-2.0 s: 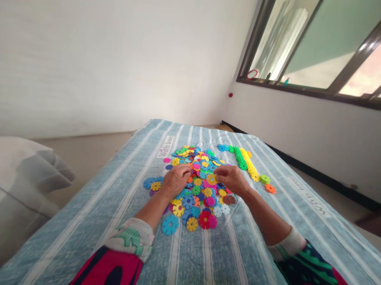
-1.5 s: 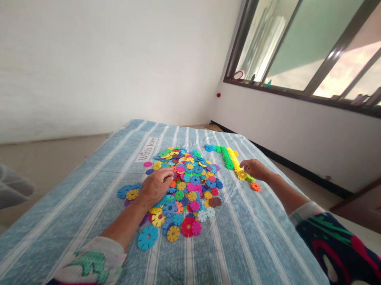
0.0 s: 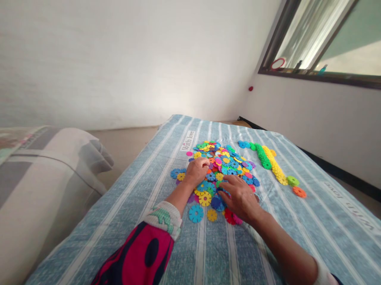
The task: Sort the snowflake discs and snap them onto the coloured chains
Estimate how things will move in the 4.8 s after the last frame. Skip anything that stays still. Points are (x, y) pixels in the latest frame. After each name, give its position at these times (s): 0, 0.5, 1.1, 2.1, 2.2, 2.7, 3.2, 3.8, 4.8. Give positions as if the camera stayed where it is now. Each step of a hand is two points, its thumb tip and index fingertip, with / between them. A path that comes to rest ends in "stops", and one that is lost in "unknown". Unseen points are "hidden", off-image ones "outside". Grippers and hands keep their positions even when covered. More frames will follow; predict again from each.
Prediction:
yellow snowflake disc: (205, 199) (205, 199) (205, 199) (205, 199) (205, 199) (205, 199) (202, 203) (237, 182) (285, 180)
left hand: (206, 167)/(211, 167) (207, 162)/(209, 162) (206, 160)/(208, 160) (209, 162)/(209, 163) (209, 162)/(209, 163) (210, 162)/(210, 163) (209, 162)/(209, 163) (210, 160)/(209, 160) (210, 160)/(208, 159)
right hand: (219, 192)/(219, 192) (203, 192)/(201, 188) (193, 189)/(197, 188) (206, 191)/(207, 197) (207, 197)/(208, 203) (204, 205)/(201, 198) (206, 204)/(201, 201) (242, 184)/(239, 188) (289, 173)/(278, 169)

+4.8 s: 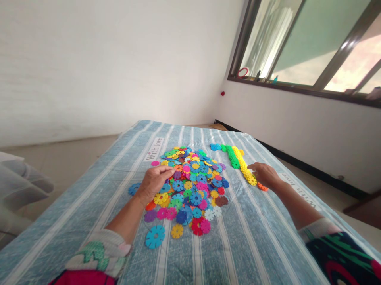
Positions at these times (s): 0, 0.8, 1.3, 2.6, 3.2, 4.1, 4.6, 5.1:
yellow snowflake disc: (163, 199) hidden hidden (189, 191) (212, 188) (226, 198) stops
yellow snowflake disc: hidden hidden (134, 210) (134, 210) (134, 210) (145, 208) (145, 208) (153, 209)
left hand: (176, 172)/(176, 171) (174, 172)/(174, 174) (159, 167)/(159, 169) (161, 174)/(162, 176) (159, 169)/(160, 171) (139, 214)/(140, 214) (141, 211)/(135, 214) (149, 208)/(144, 211)
right hand: (255, 173)/(246, 170) (159, 210)/(159, 214) (160, 207)/(161, 211) (191, 183)/(191, 190) (212, 181)/(213, 187) (224, 189)/(219, 196) stops

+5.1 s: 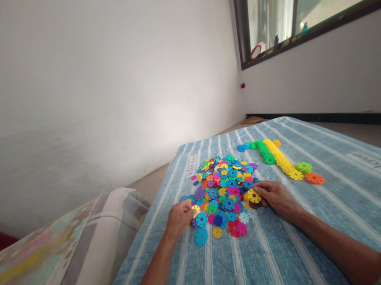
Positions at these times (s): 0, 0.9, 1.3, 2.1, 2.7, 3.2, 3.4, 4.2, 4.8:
yellow snowflake disc: (254, 196) (244, 202) (241, 204) (294, 169) (295, 173) (299, 179) stops
yellow snowflake disc: (195, 211) (241, 203) (239, 205) (293, 170) (295, 175) (298, 178) stops
left hand: (195, 210)/(193, 212) (239, 203)/(236, 205) (242, 204)/(240, 206) (238, 203)/(238, 205) (207, 192)/(207, 190) (190, 205)/(193, 197) (191, 205)/(194, 197) (190, 197)/(193, 192) (201, 206)/(205, 202)
right hand: (251, 188)/(252, 194) (243, 195)/(242, 203) (241, 199)/(239, 203) (298, 167)/(292, 166) (301, 168)/(295, 167) unknown

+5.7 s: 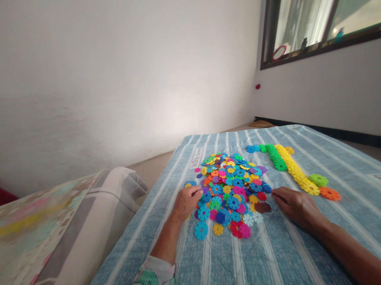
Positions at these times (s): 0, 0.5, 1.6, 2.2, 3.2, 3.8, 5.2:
purple snowflake disc: (204, 190) (206, 191) (245, 206) (254, 194) stops
left hand: (201, 192)/(204, 191) (203, 194)/(206, 190) (242, 209)/(249, 215) (231, 186)/(227, 175) (215, 187)/(217, 188) (202, 180)/(205, 177) (201, 177)/(205, 176)
right hand: (274, 196)/(271, 199) (274, 196)/(270, 198) (249, 210)/(246, 215) (256, 193)/(255, 200) stops

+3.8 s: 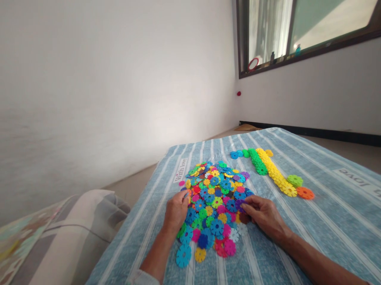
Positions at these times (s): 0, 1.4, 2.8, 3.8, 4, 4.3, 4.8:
purple snowflake disc: (240, 206) (240, 206) (240, 205) (241, 201) (242, 199) (250, 183) (246, 172)
orange snowflake disc: hidden (188, 193) (195, 190) (203, 192) stops
left hand: (187, 196)/(190, 193) (186, 194)/(190, 192) (192, 189)/(194, 187) (199, 189)/(201, 188) stops
right hand: (241, 204)/(242, 211) (241, 205)/(242, 213) (241, 204)/(241, 209) (240, 200)/(242, 204) (241, 197)/(243, 202) (248, 181)/(250, 184) (247, 173)/(245, 174)

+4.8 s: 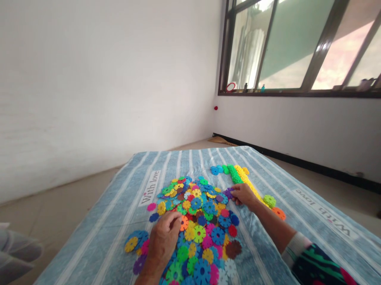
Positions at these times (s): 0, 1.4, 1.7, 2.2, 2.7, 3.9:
purple snowflake disc: (230, 193) (225, 191) (223, 194) (223, 193) (214, 177) hidden
right hand: (231, 195)/(229, 195) (226, 193)/(228, 191) (227, 195)/(224, 195) (228, 192)/(224, 191) (218, 178)/(214, 176) (189, 179)/(188, 176)

